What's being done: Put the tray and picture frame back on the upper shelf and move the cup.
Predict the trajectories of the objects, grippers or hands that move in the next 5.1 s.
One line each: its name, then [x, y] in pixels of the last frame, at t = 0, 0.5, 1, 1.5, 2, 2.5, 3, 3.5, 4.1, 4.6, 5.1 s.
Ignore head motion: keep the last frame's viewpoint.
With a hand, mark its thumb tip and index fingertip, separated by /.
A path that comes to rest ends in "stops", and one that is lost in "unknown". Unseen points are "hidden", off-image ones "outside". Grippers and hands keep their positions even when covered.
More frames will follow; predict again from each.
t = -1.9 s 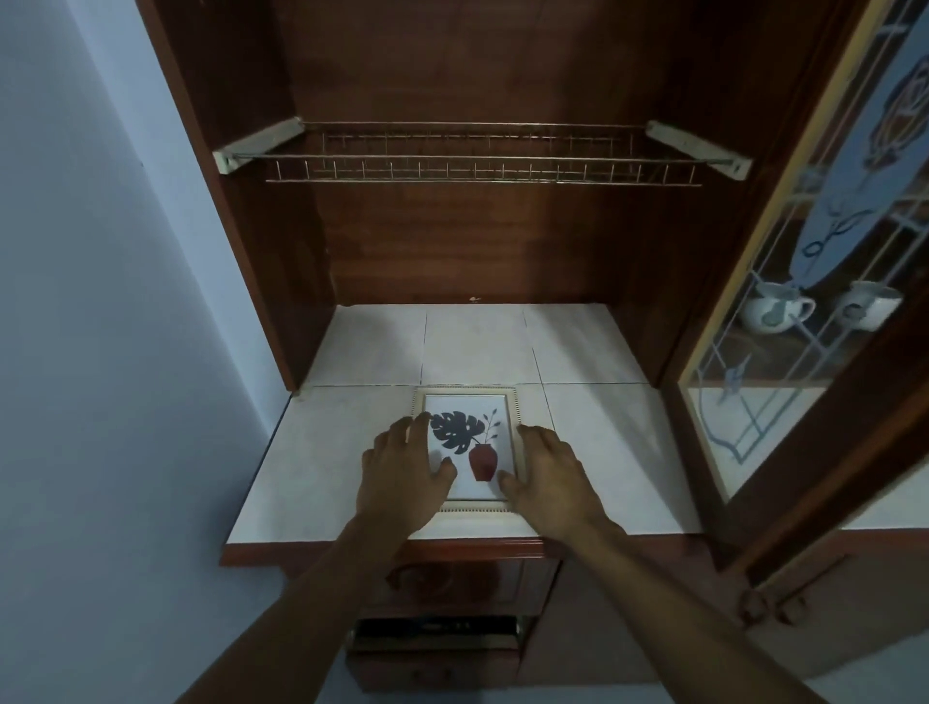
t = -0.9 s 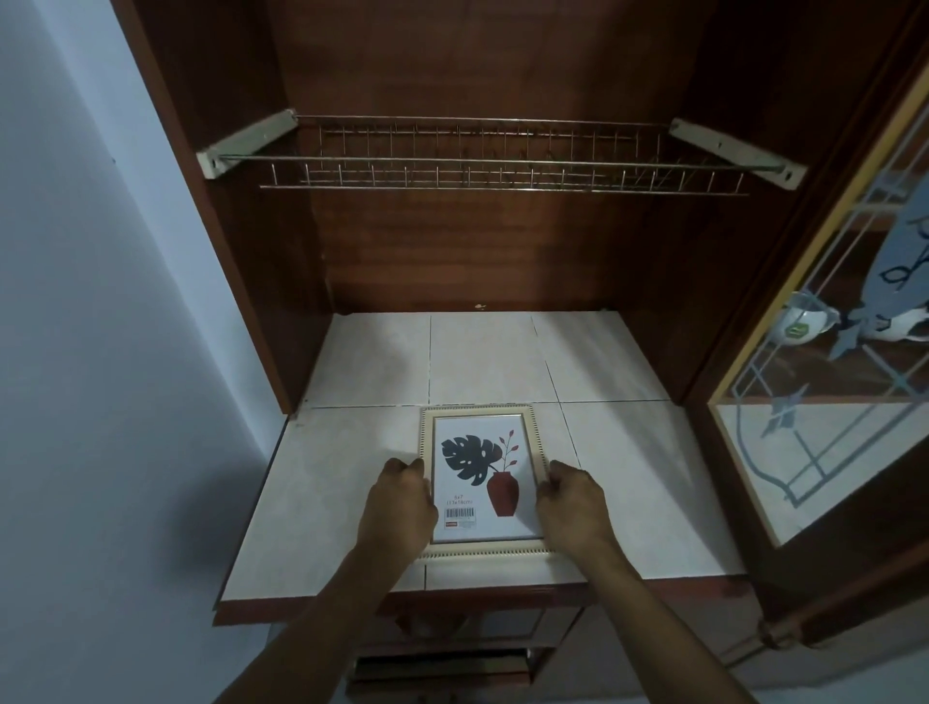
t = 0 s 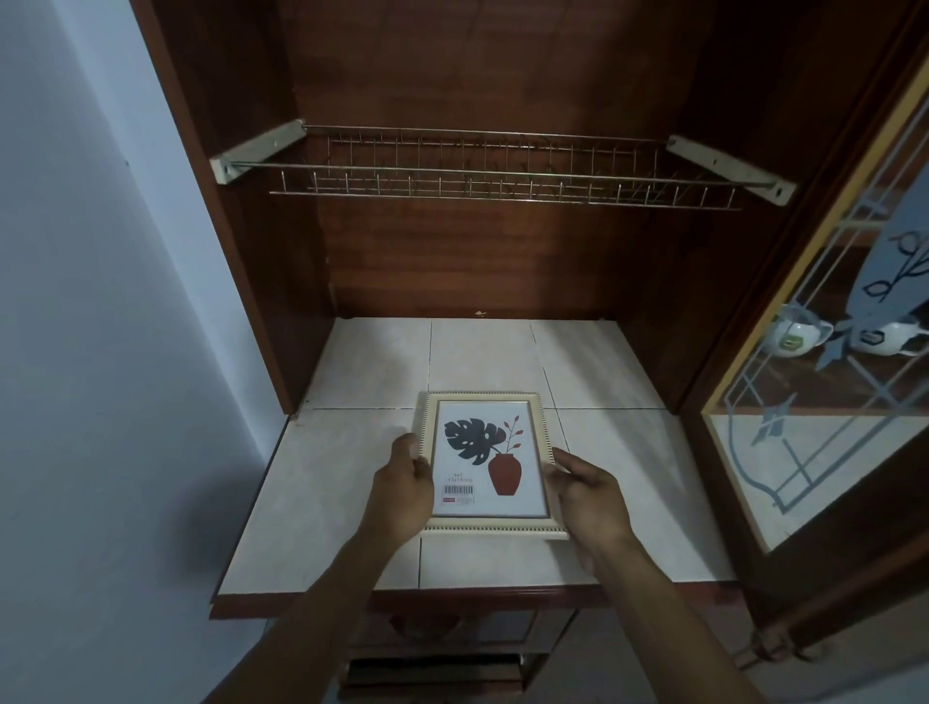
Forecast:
cream picture frame with leaf and vase print: [486, 459] [499, 437] [497, 438] [512, 526] outside outside outside outside outside outside outside
left hand: [428, 457]/[424, 437] [442, 421]/[450, 414] [428, 415]/[442, 410] [414, 502]/[429, 485] outside outside outside outside outside outside outside
right hand: [547, 474]/[541, 453] [565, 439]/[552, 422] [574, 443]/[559, 416] [614, 533]/[579, 503] outside outside outside outside outside outside outside

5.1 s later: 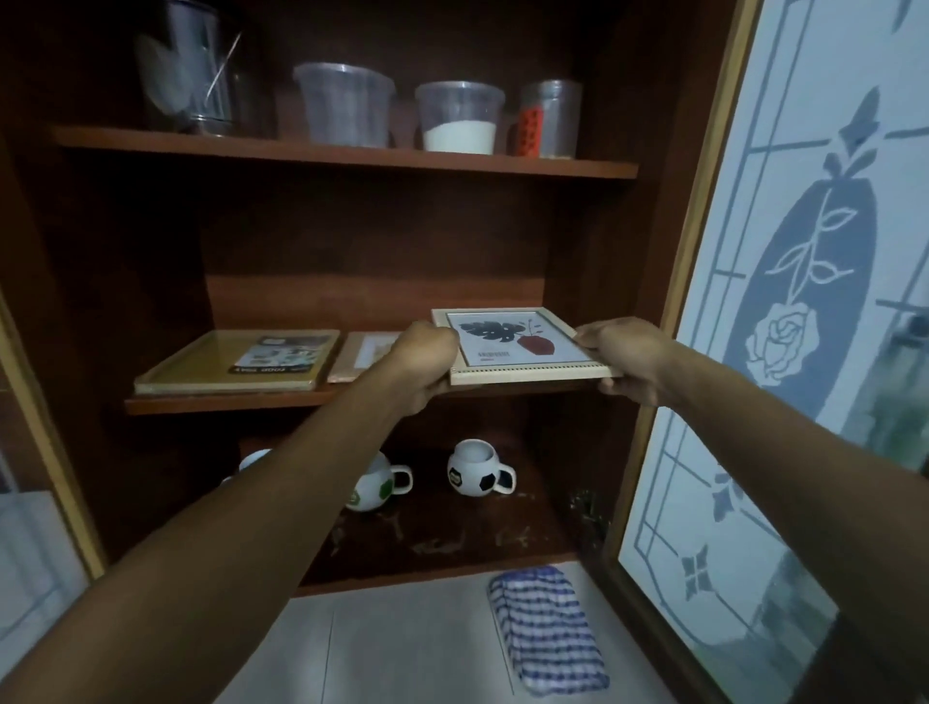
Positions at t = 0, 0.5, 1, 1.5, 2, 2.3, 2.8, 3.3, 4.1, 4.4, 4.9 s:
left hand: [452, 339]/[475, 338] [461, 325]/[476, 323] [459, 339]/[473, 342] [457, 351]/[462, 353] [461, 349]/[455, 353] [465, 353]/[460, 355] [468, 339]/[459, 338] [478, 344]/[460, 328] [439, 446]/[429, 379] [432, 490]/[417, 433] [428, 512]/[410, 473]
right hand: [581, 338]/[559, 348] [569, 328]/[553, 334] [557, 338]/[551, 342] [536, 339]/[544, 347] [515, 338]/[545, 331] [524, 345]/[547, 330] [536, 346]/[546, 326] [515, 340]/[527, 318] [474, 447]/[483, 375] [463, 493]/[472, 425] [459, 513]/[464, 456]

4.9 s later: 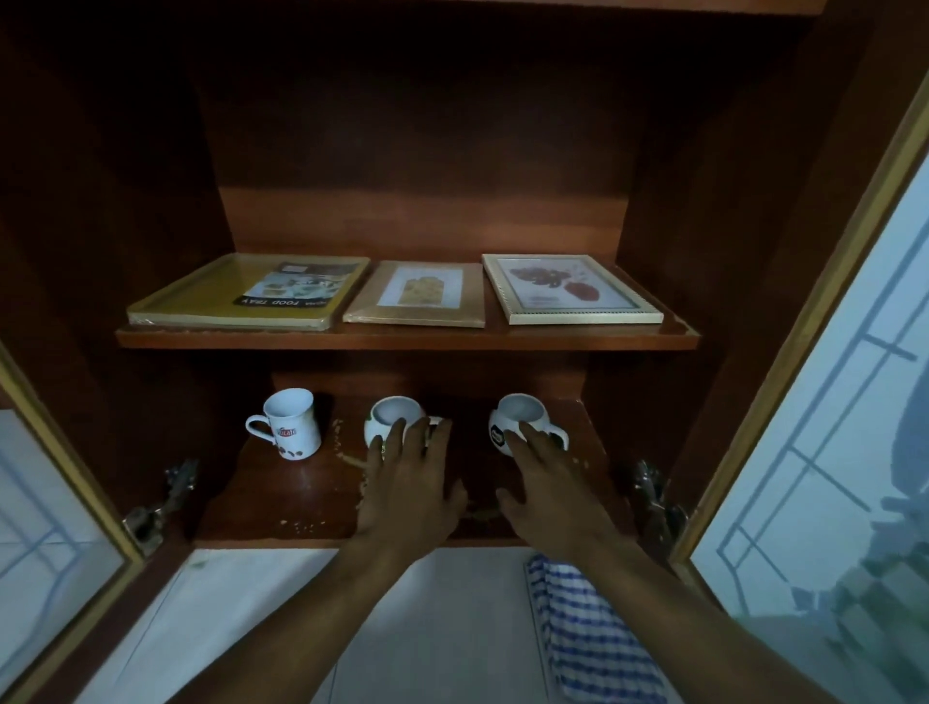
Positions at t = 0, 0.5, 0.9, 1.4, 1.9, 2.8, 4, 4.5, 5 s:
round white mug with green patches: [393, 422] [393, 422] [406, 421] [406, 418] [407, 417] [392, 459] hidden hidden hidden
round white mug with black patches: [518, 424] [518, 424] [511, 422] [512, 421] [513, 421] [523, 465] outside hidden hidden
left hand: [459, 484]/[441, 433] [427, 460]/[410, 415] [428, 434]/[405, 413] [434, 429]/[410, 401] [431, 429]/[408, 402] [423, 479]/[389, 427] unknown
right hand: [496, 486]/[507, 420] [496, 443]/[502, 394] [491, 428]/[505, 391] [477, 429]/[515, 392] [483, 428]/[518, 395] [483, 489]/[534, 431] unknown

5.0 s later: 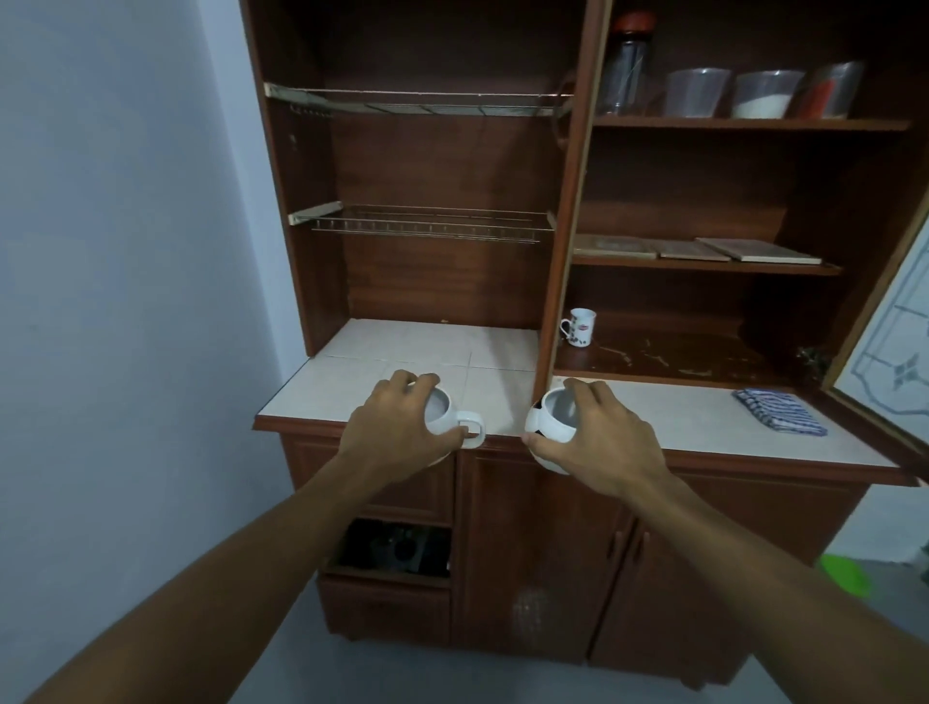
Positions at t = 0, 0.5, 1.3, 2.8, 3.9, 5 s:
round white mug with green patches: [437, 415] [353, 391] [348, 342] [368, 328] [369, 325] [355, 326]
round white mug with black patches: [555, 421] [465, 390] [435, 348] [424, 336] stops
left hand: [467, 430]/[434, 380] [373, 395]/[347, 353] [365, 342]/[345, 314] [376, 327]/[365, 313] [380, 327]/[372, 306] [393, 372]/[390, 329]
right hand: [524, 429]/[565, 380] [427, 398]/[466, 351] [405, 348]/[435, 319] [398, 329]/[422, 313] [393, 327]/[419, 304] [402, 369]/[418, 329]

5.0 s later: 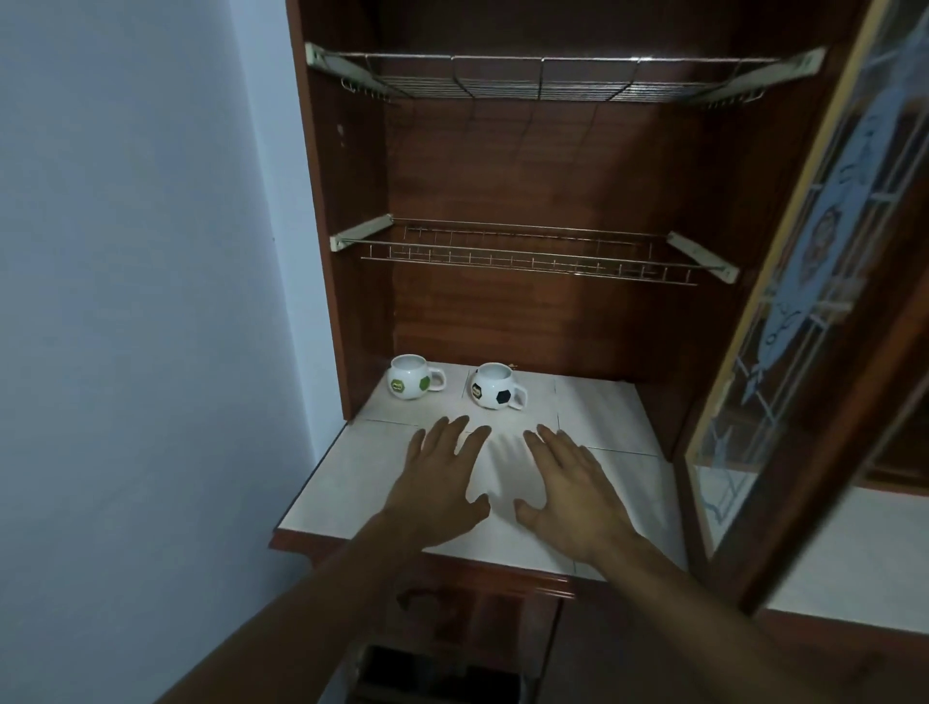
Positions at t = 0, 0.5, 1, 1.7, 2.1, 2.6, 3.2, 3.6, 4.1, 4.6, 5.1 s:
left hand: [491, 491]/[485, 419] [514, 595]/[515, 493] outside/[712, 671] outside outside outside [916, 491]/[883, 425] [843, 436]/[807, 394] [763, 388]/[733, 357] [741, 370]/[707, 356] [745, 375]/[704, 369]
right hand: [509, 492]/[528, 422] [554, 589]/[577, 487] outside outside outside outside outside [882, 435]/[873, 382] [778, 400]/[774, 359] [726, 405]/[716, 364] [714, 410]/[701, 387]

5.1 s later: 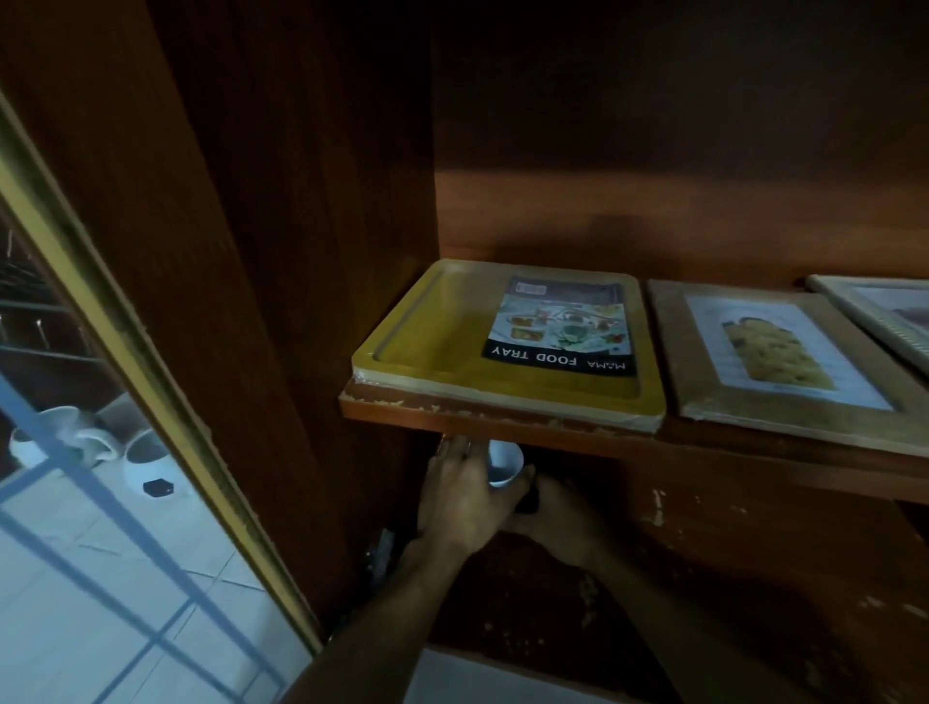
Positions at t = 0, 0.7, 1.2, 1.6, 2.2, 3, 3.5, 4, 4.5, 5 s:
tall white mug with red print: [501, 473] [531, 485] [614, 618] outside outside hidden hidden hidden outside [92, 584]
left hand: [531, 468]/[491, 440] [572, 497]/[523, 443] outside/[618, 559] outside unknown
right hand: [488, 517]/[495, 464] [510, 553]/[522, 492] outside/[602, 664] outside unknown

